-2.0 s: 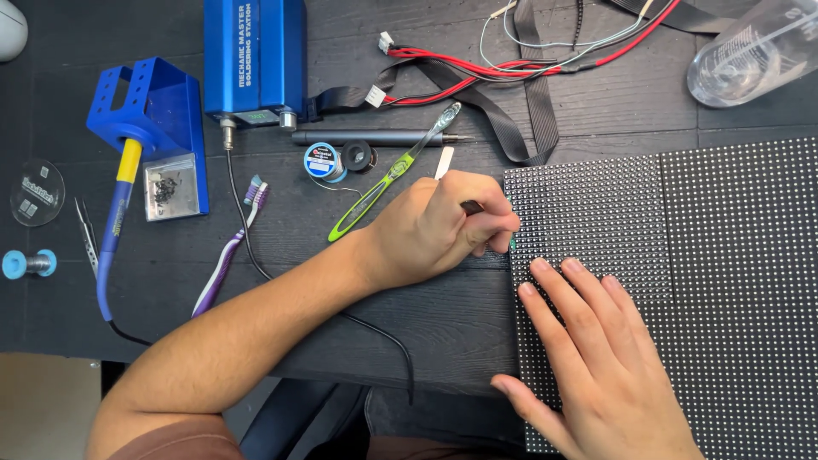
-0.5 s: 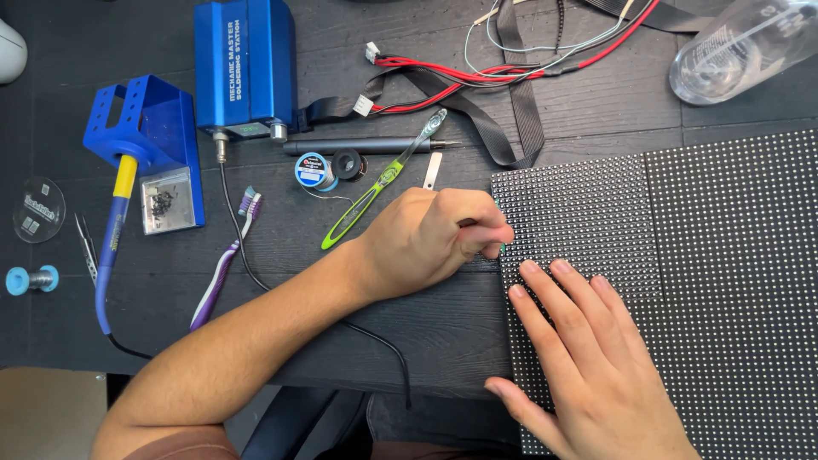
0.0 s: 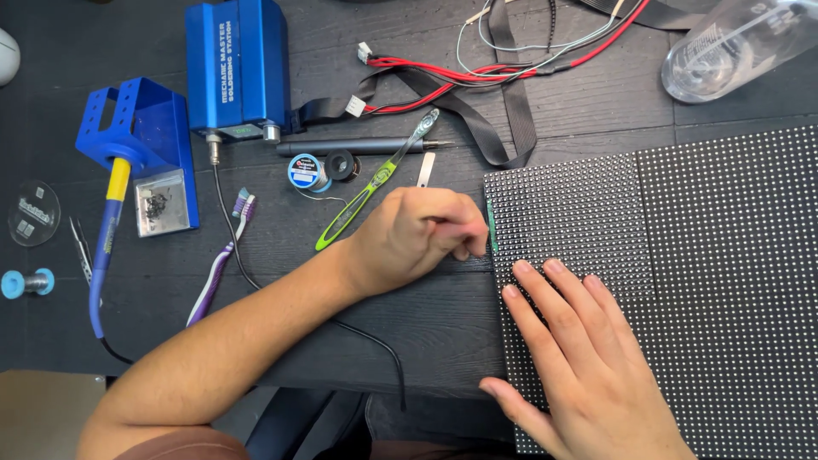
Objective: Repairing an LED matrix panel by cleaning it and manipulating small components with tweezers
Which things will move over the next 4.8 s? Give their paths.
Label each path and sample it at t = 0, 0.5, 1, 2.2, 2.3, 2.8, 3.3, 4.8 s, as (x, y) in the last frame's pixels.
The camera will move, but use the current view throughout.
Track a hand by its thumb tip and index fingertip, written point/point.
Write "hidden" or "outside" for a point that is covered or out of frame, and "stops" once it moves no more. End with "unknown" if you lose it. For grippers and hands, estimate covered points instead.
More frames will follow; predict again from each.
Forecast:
black tweezers: (455, 226) (448, 233) (452, 238) (446, 230) (445, 230) (448, 226) (455, 228) (448, 243)
left hand: (479, 225)/(471, 248) (472, 233)/(472, 247) (474, 239)/(471, 252) (473, 227)/(462, 246) (473, 226)/(464, 255) (466, 225)/(466, 233) (471, 232)/(470, 220) (469, 246)/(471, 256)

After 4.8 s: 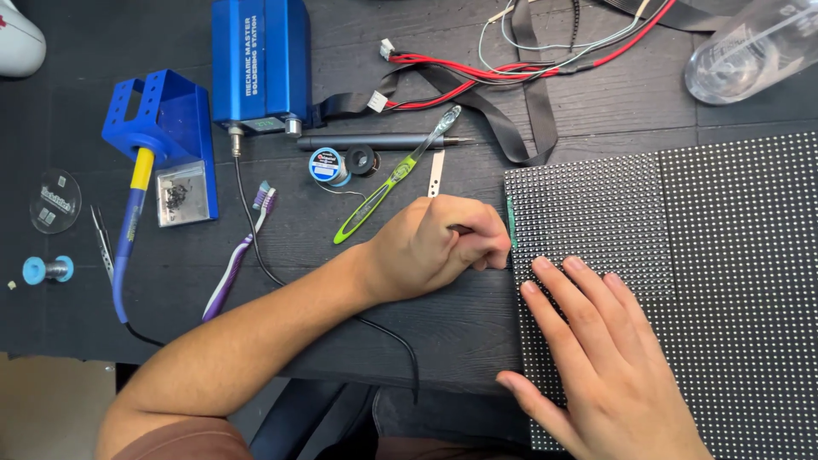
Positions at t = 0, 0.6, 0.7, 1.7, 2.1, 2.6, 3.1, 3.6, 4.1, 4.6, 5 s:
black tweezers: (473, 235) (484, 235) (492, 232) (474, 236) (474, 242) (471, 235) (491, 227) (491, 237) (467, 240) (483, 231) (445, 198)
left hand: (494, 237)/(494, 249) (505, 245)/(499, 229) (513, 240)/(511, 220) (499, 239)/(484, 236) (499, 243)/(486, 260) (490, 244)/(486, 228) (510, 236)/(507, 216) (513, 250)/(503, 225) (488, 244)/(484, 243) (504, 242)/(503, 218) (454, 185)/(450, 174)

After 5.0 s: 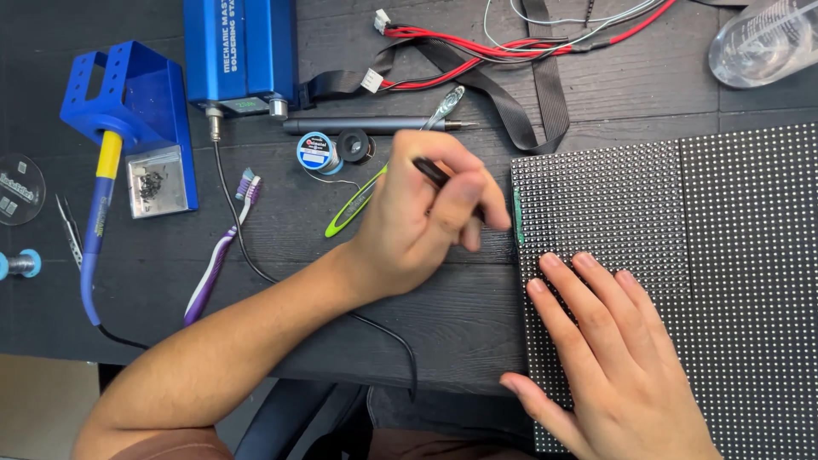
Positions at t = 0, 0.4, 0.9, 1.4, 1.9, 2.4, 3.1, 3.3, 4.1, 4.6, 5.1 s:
black tweezers: (460, 194) (451, 184) (446, 178) (446, 184) (448, 188) (447, 186) (448, 188) (449, 188) (444, 183) stops
left hand: (472, 181)/(466, 167) (468, 198)/(438, 172) (465, 192)/(438, 168) (466, 196)/(442, 177) (468, 201)/(445, 182) (469, 199)/(445, 180) (470, 201)/(447, 183) (470, 201)/(447, 183) (464, 194)/(441, 175) stops
right hand: (504, 377)/(534, 284) (501, 360)/(533, 275) (495, 353)/(529, 269) stops

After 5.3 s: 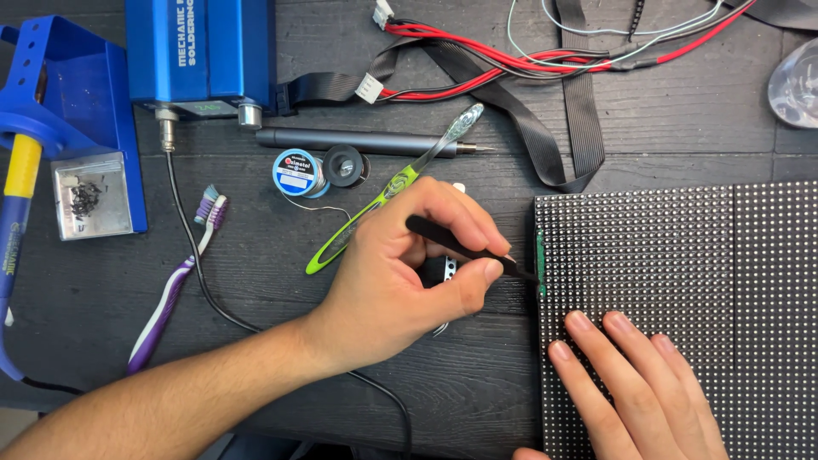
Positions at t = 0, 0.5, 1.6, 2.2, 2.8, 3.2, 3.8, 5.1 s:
black tweezers: (472, 250) (468, 239) (472, 242) (469, 237) (468, 239) (468, 239) (468, 239) (460, 225)
left hand: (498, 266)/(472, 246) (493, 253)/(465, 236) (497, 256)/(470, 235) (490, 251)/(468, 232) (489, 251)/(462, 235) (489, 251)/(462, 235) (489, 251)/(462, 235) (474, 224)/(477, 204)

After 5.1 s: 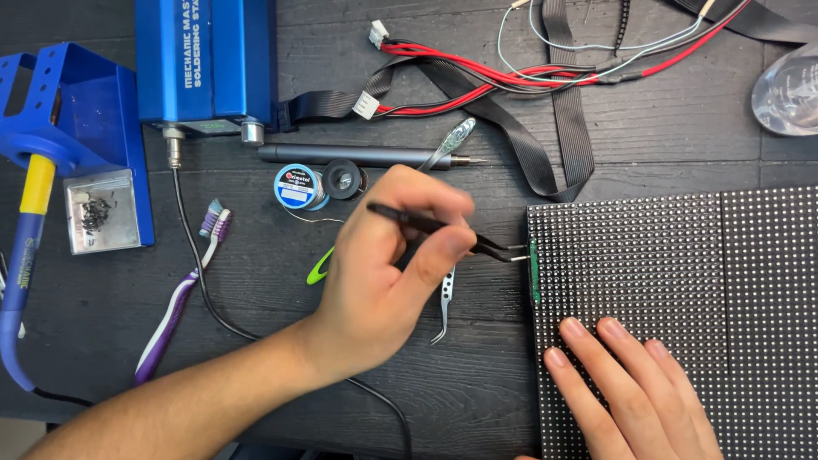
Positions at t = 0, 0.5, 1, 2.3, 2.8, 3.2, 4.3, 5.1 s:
black tweezers: (447, 233) (469, 310) (470, 308) (477, 326) (474, 310) (467, 321) (464, 296) (462, 294)
left hand: (460, 231)/(464, 212) (489, 306)/(489, 312) (493, 309)/(487, 312) (507, 323)/(519, 317) (505, 332)/(522, 315) (494, 317)/(518, 321) (480, 300)/(514, 307) (481, 295)/(514, 301)
right hand: (525, 454)/(554, 347) (597, 399)/(556, 346) (597, 391)/(556, 349) (596, 398)/(555, 349) outside/(558, 351) outside/(557, 348) (525, 454)/(554, 346) (520, 455)/(555, 345)

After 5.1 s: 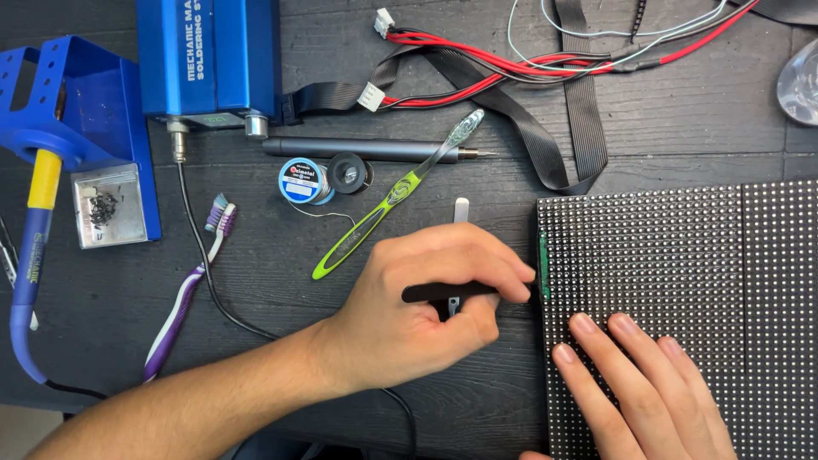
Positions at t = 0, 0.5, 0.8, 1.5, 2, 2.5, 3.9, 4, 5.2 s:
left hand: (488, 290)/(523, 297) (491, 291)/(525, 303) (489, 286)/(523, 297) (488, 290)/(522, 302) (491, 288)/(521, 299) (491, 288)/(521, 293) (488, 288)/(523, 295) (487, 285)/(522, 292) (497, 267)/(521, 265)
right hand: (528, 452)/(565, 341) (528, 456)/(565, 344) (530, 453)/(563, 340) (533, 452)/(564, 343) (531, 449)/(563, 340) (528, 451)/(564, 343) (528, 451)/(564, 340) (530, 450)/(565, 342) (580, 368)/(567, 349)

